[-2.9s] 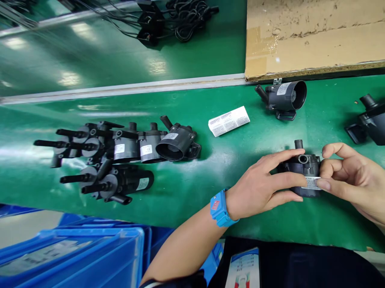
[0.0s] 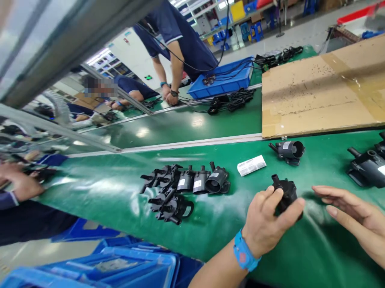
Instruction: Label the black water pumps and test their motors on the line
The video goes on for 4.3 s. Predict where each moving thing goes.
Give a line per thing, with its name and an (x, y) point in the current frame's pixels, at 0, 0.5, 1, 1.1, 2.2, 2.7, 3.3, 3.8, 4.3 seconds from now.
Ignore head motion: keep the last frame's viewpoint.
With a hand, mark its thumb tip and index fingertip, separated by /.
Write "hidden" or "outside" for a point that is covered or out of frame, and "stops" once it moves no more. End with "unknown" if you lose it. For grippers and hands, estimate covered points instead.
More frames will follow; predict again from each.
black water pump housing: (285, 196) (251, 223) (202, 204) (207, 200) hidden (202, 202) stops
small white label sticker: hidden (248, 222) (195, 204) hidden hidden (197, 198) stops
white label sheet: (251, 166) (251, 166) (251, 166) (251, 166) (288, 182) (302, 187) (299, 185) (295, 178) (297, 178)
left hand: (294, 213)/(302, 203) (258, 243)/(251, 206) (191, 222)/(203, 204) (205, 216)/(216, 200) unknown

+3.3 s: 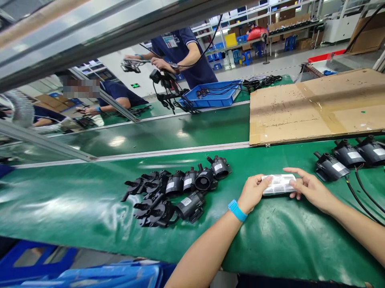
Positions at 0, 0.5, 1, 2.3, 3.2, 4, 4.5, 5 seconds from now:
white label sheet: (279, 184) (276, 178) (277, 178) (282, 188) (282, 192) (263, 170) (261, 165) (267, 166)
left hand: (274, 177)/(274, 185) (268, 172)/(270, 173) (269, 173)/(269, 171) (281, 185)/(278, 182) (281, 185)/(278, 190) (267, 183)/(248, 155) (262, 175)/(246, 152) (266, 178)/(257, 153)
right hand: (289, 182)/(284, 171) (288, 183)/(289, 168) (293, 176)/(292, 176) (285, 188)/(283, 183) (288, 187)/(287, 192) (286, 152)/(284, 150) unknown

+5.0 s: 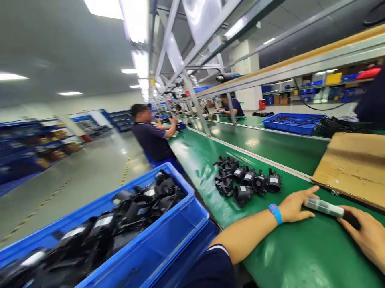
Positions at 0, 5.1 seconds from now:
white label sheet: (324, 208) (319, 218)
right hand: (337, 219)/(335, 211) (353, 219)/(352, 211)

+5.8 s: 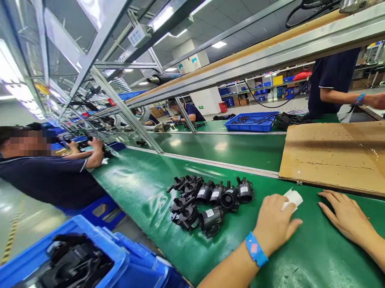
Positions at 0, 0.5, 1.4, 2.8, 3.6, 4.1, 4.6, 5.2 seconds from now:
black water pump housing: (245, 190) (243, 188) (268, 199) (322, 264) (289, 263) (283, 250) (290, 245) (289, 243)
motor stator with cable and control box: hidden (314, 148) (317, 144) (335, 267) (300, 255) (305, 250) (305, 246) (299, 244)
left hand: (304, 231)/(296, 212) (252, 187)/(238, 178) (266, 198)/(259, 183) outside/(325, 231) (314, 242)/(309, 251) (327, 245)/(304, 240) (316, 229)/(305, 217) (316, 249)/(305, 230)
right hand: (320, 205)/(318, 196) (323, 198)/(321, 191) (309, 144)/(333, 129) outside/(321, 250) outside outside outside (373, 263)/(364, 260)

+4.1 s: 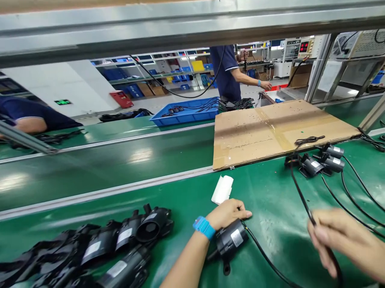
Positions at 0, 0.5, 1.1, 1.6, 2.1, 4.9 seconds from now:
black water pump housing: (230, 239) (235, 230) (232, 225) (231, 229) hidden hidden
black water pump housing: (154, 225) (154, 225) (154, 225) (154, 225) (154, 225) (207, 221)
motor stator with cable and control box: (242, 230) (243, 225) (239, 226) (237, 226) (253, 218) hidden
left hand: (256, 214)/(243, 220) (246, 208)/(239, 201) (246, 226)/(238, 214) (246, 243)/(237, 215) unknown
right hand: (311, 231)/(314, 250) (337, 244)/(334, 243) (280, 206)/(277, 206) (274, 205)/(269, 190) (318, 167)/(308, 155) unknown

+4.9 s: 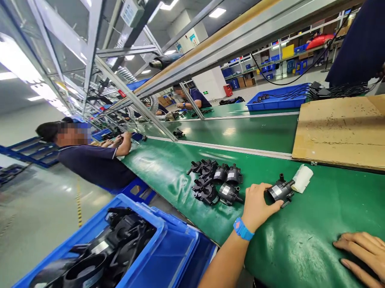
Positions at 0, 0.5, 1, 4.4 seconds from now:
black water pump housing: (280, 192) (280, 187) (257, 170) hidden
left hand: (280, 203)/(272, 190) (281, 192)/(279, 178) (306, 195)/(298, 175) (343, 222)/(343, 198)

